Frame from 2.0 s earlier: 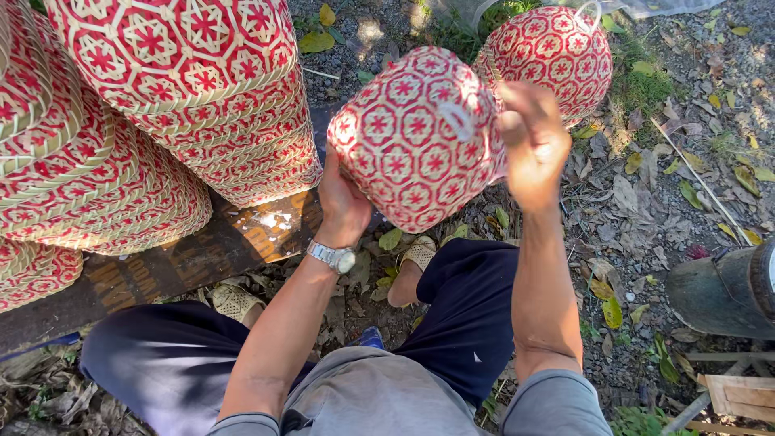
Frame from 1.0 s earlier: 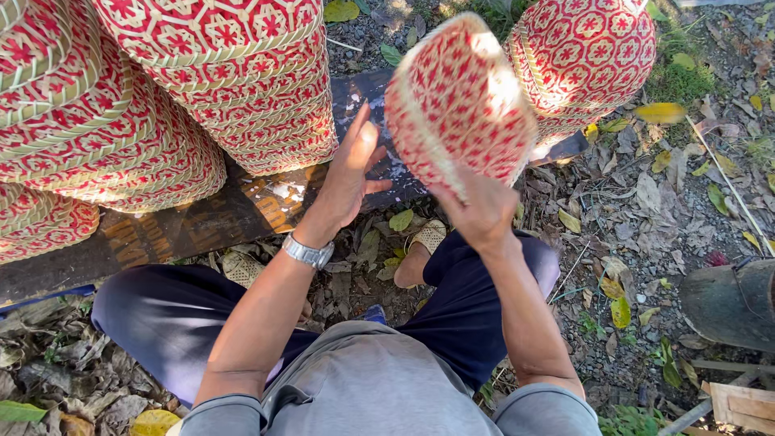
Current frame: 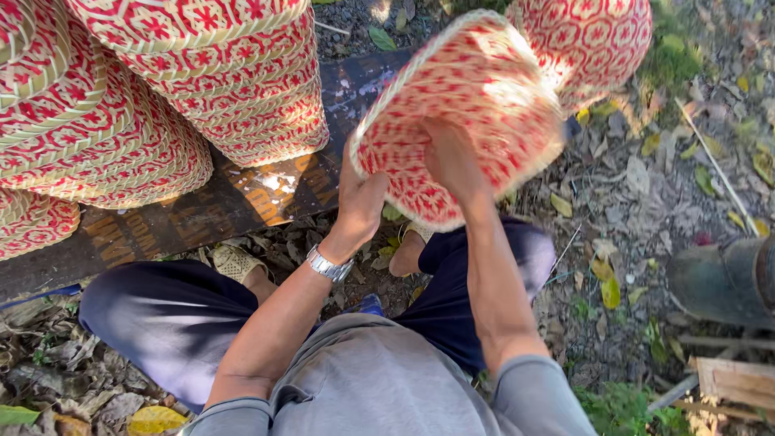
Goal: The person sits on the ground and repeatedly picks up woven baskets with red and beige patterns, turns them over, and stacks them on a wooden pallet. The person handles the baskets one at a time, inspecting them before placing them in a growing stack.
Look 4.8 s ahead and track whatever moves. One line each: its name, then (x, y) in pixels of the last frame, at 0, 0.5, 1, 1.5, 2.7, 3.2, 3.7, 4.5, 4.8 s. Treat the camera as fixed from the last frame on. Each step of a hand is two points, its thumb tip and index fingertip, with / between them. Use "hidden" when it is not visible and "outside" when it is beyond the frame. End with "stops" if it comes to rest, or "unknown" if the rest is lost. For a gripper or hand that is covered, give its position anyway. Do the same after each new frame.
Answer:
red and beige woven basket: (458, 121) (455, 118) (435, 114) (455, 114) hidden hidden outside stops
left hand: (383, 177)/(372, 124) (386, 176)/(372, 131) (380, 179)/(376, 152) (387, 182)/(406, 170) (276, 192)/(291, 183) (265, 186)/(280, 176) (273, 191)/(286, 184) (297, 215)/(306, 213) (304, 218)/(310, 216)
right hand: (429, 140)/(418, 115) (421, 157)/(410, 129) (547, 152)/(530, 145) (496, 150)/(479, 133) unknown

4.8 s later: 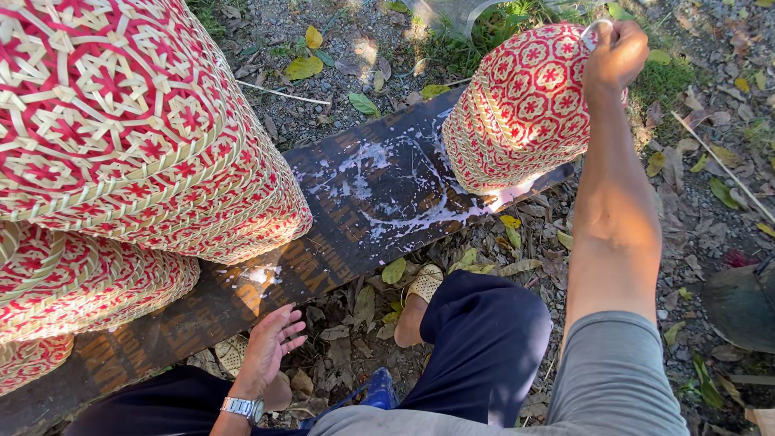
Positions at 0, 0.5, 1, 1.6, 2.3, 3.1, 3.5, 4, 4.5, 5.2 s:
red and beige woven basket: hidden hidden (418, 179) (339, 260) (364, 231) (384, 219) (386, 217) (393, 206) (403, 183) (379, 177)
red and beige woven basket with white loop: (541, 85) (529, 94) (511, 108) (579, 71) (536, 105) stops
left hand: (283, 314)/(292, 306) (305, 314)/(311, 305) (371, 230)/(388, 207) (315, 289)/(325, 271) (292, 249)/(319, 227) (355, 269)/(311, 222) (315, 251)/(320, 230) (325, 253)/(316, 230) (333, 233)/(330, 202) (325, 257)/(316, 217)

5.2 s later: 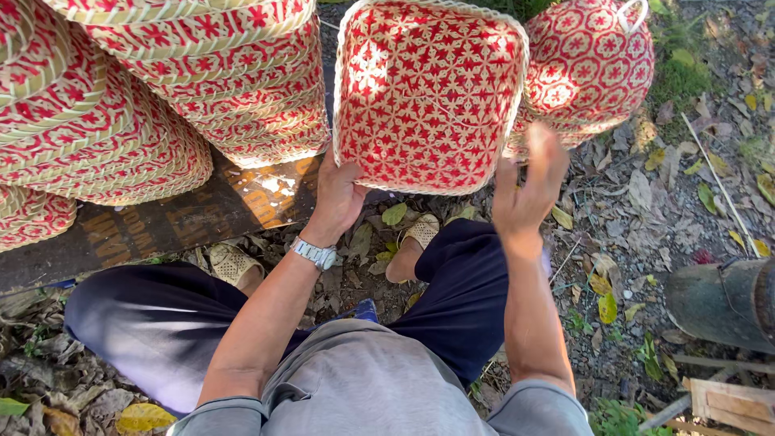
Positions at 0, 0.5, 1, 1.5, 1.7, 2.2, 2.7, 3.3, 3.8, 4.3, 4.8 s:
red and beige woven basket: (430, 97) (445, 116) (465, 125) (452, 125) (454, 118) (468, 106) outside outside outside outside outside
left hand: (362, 168)/(358, 129) (371, 172)/(356, 122) (382, 185)/(367, 129) (381, 185)/(365, 133) (377, 179)/(378, 144) (384, 179)/(415, 166) (344, 166)/(365, 144) (292, 197)/(296, 184) (283, 189)/(284, 173) (170, 118)/(117, 73) outside
right hand: (505, 154)/(533, 131) (517, 143)/(517, 131) (463, 138)/(462, 103) (434, 173)/(434, 152) (586, 149)/(579, 138) (538, 153)/(525, 126) outside outside unknown

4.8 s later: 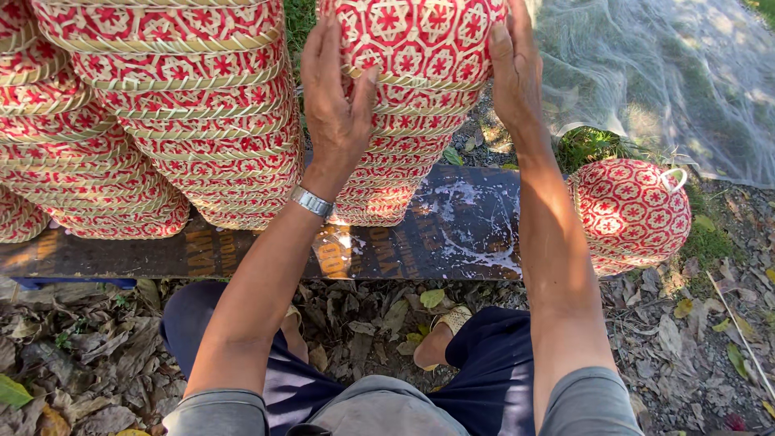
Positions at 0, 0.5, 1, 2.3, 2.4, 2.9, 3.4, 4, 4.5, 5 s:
red and beige woven basket: (414, 39) (411, 37) (411, 39) (412, 42) (418, 46) (421, 65) stops
red and beige woven basket with white loop: (630, 210) (630, 210) (630, 210) (630, 210) (630, 210) (630, 210) (624, 211) (645, 185) (604, 200) (577, 191)
red and beige woven basket: hidden hidden hidden hidden hidden hidden hidden (567, 183) (539, 209) (520, 207)
left hand: (368, 70)/(327, 22) (370, 71)/(325, 19) (369, 71)/(326, 21) (369, 75)/(322, 24) (373, 80)/(324, 31) (354, 125)/(309, 78) (378, 292)/(368, 258) (506, 252)/(503, 223) (552, 227)/(557, 222) (532, 209)/(535, 189)
right hand: (498, 32)/outside (446, 75)/(462, 85) (451, 93)/(468, 93) (367, 256)/(359, 243) (367, 287)/(363, 273) (516, 230)/(513, 228) (659, 182)/(672, 190) (766, 173)/(748, 184) (699, 178)/(680, 192) (683, 172)/(668, 181)

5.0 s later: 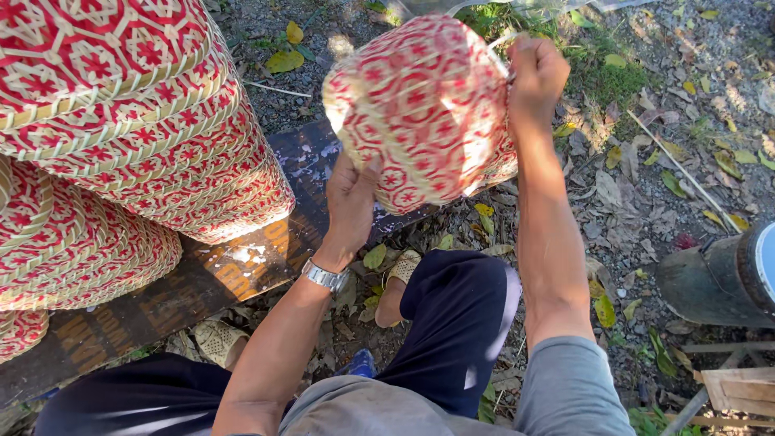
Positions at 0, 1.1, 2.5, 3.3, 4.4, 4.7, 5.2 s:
red and beige woven basket with white loop: (434, 103) (487, 100) stops
red and beige woven basket: (369, 151) (351, 182) (382, 147) (384, 148) (358, 190) (355, 191) (364, 191)
left hand: (368, 155)/(367, 129) (275, 200)/(297, 179) (316, 197)/(309, 176) (329, 214)/(304, 177) (310, 211)/(293, 165) (305, 210)/(289, 165) (314, 216)/(290, 179)
right hand: (527, 38)/(517, 55) (462, 109)/(457, 119) (378, 203)/(396, 181) (376, 184)/(355, 159) (339, 214)/(327, 182) (334, 218)/(326, 185) (350, 195)/(342, 173)

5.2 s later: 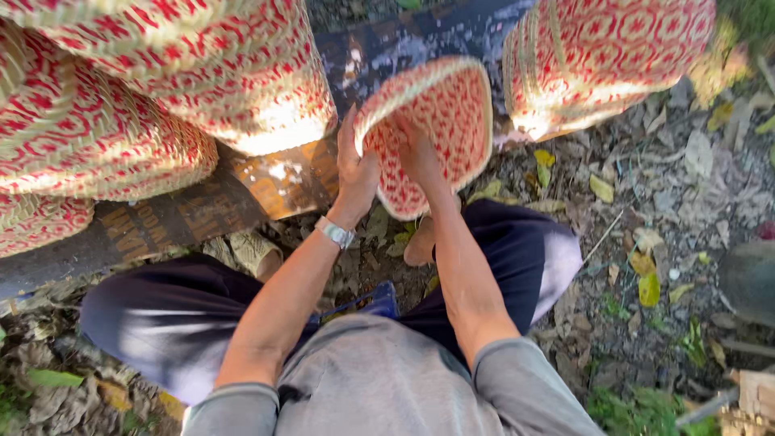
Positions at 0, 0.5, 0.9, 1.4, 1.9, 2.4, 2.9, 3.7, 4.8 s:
red and beige woven basket: (426, 133) (441, 131) (465, 119) (447, 131) (462, 130) (455, 134) (465, 129) (454, 106) (441, 131)
left hand: (370, 151)/(352, 106) (373, 157)/(360, 116) (390, 168)/(367, 125) (378, 170)/(356, 106) (381, 180)/(357, 114) (382, 181)/(358, 114) (392, 183)/(364, 121) (348, 136)/(338, 100) (363, 141)/(373, 117)
right hand: (408, 135)/(405, 110) (450, 136)/(453, 111) (544, 123)/(567, 94) (490, 123)/(491, 106) (444, 131)/(433, 95) (444, 125)/(436, 93) (422, 135)/(417, 106) (518, 142)/(550, 98) (517, 140)/(556, 101)

